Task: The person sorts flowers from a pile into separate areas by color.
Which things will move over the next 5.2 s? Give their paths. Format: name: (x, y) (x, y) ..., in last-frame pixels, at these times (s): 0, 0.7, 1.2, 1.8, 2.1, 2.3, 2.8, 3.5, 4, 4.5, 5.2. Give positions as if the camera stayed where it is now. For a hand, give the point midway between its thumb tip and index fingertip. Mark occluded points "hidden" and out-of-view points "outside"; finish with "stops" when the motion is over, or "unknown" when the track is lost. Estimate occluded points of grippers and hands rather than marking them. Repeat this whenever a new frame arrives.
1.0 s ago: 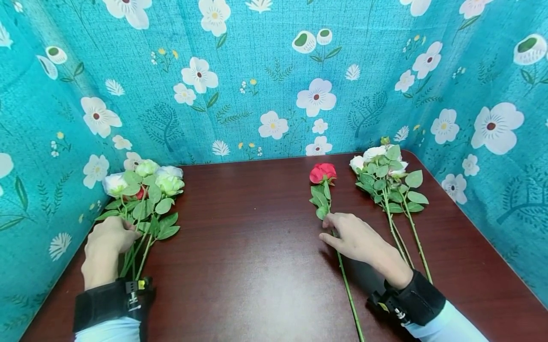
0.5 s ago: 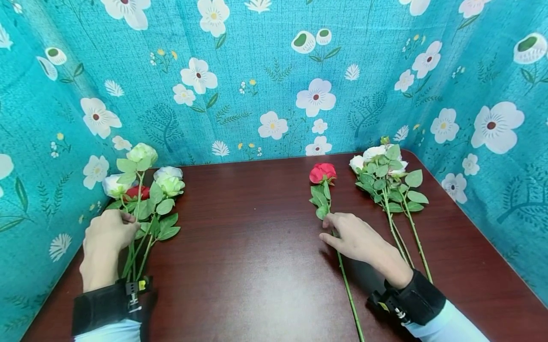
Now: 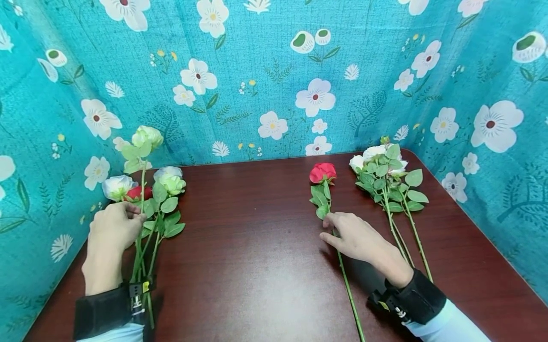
pale green rose with long stem: (142, 192) (159, 189) (183, 191) (204, 191) (216, 195) (227, 195) (247, 201) (265, 199) (278, 199) (283, 199) (283, 199)
left hand: (136, 216) (156, 211) (179, 212) (201, 210) (213, 213) (222, 214) (242, 219) (263, 220) (277, 223) (283, 225) (283, 219)
right hand: (316, 232) (315, 234) (315, 234) (314, 235) (313, 234) (311, 234) (308, 235) (297, 237) (288, 242) (282, 248) (282, 251)

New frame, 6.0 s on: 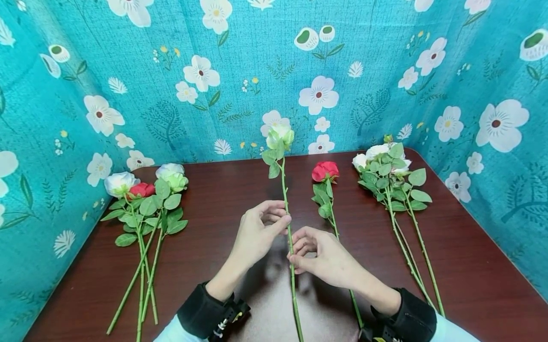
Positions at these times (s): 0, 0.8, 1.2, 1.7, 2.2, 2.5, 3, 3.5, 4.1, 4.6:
pale green rose with long stem: (285, 199) (280, 204) (276, 210) (274, 218) (273, 218) (274, 219) (275, 219) (284, 218) stops
left hand: (283, 212) (277, 215) (272, 217) (269, 221) (269, 225) (269, 227) (273, 232) (277, 230) (282, 246) (280, 245)
right hand: (283, 252) (283, 248) (281, 252) (280, 256) (280, 258) (280, 259) (280, 260) stops

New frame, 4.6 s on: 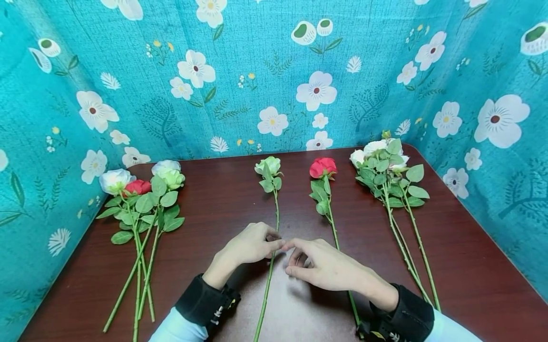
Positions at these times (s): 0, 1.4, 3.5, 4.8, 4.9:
pale blue rose: (134, 221) (134, 221) (134, 221) (123, 208) (123, 204)
left hand: (278, 242) (215, 205) (140, 225) (122, 215) (121, 213)

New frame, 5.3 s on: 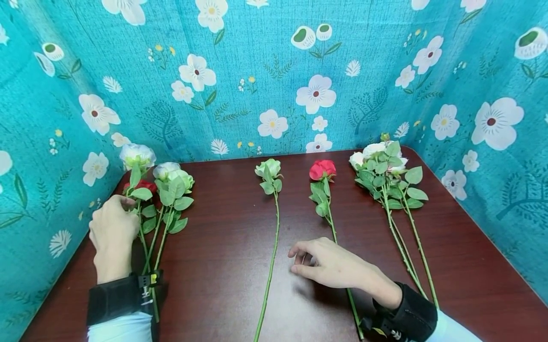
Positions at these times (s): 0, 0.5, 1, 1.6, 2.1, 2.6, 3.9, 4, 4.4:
pale blue rose: (127, 198) (134, 198) (139, 198) (154, 192) (160, 191) (199, 193) (265, 201) (269, 204) (277, 205)
left hand: (124, 208) (124, 204) (131, 200) (147, 191) (155, 186) (192, 187) (261, 203) (265, 205) (274, 206)
right hand: (284, 263) (285, 264) (285, 264) (284, 264) (285, 264) (285, 262) (278, 254) stops

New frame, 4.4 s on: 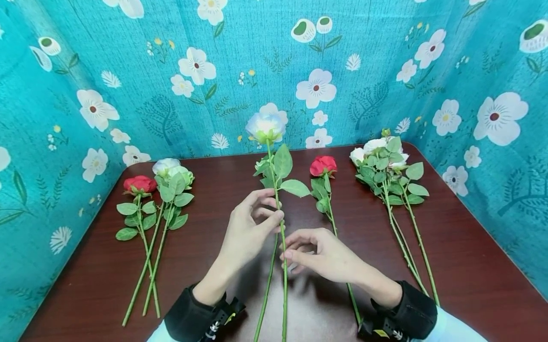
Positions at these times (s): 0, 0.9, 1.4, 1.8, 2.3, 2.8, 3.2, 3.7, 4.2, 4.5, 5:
pale blue rose: (277, 200) (283, 202) (278, 202) (265, 201) (249, 200) (237, 207) (228, 210) (220, 216) (216, 216) stops
left hand: (275, 202) (280, 206) (274, 205) (261, 200) (244, 196) (232, 200) (222, 201) (216, 209) (211, 213) (210, 217) (209, 219)
right hand: (277, 254) (277, 254) (278, 252) (277, 255) (277, 260) (276, 264) (276, 269) (277, 276) stops

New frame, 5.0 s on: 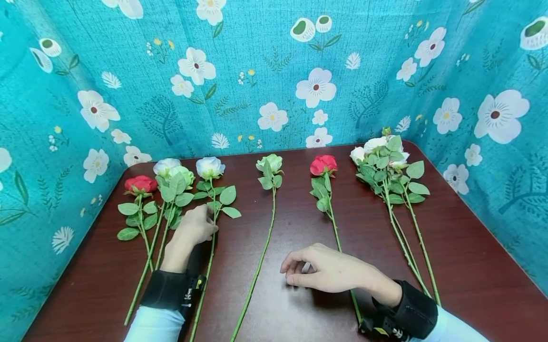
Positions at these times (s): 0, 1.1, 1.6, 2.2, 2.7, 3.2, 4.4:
light green leafy rose with short stem: (172, 202) (172, 202) (172, 202) (172, 202) (172, 201) (172, 194) (199, 185)
left hand: (209, 219) (178, 211) (163, 219) (162, 233) (160, 233) (166, 223) (196, 206)

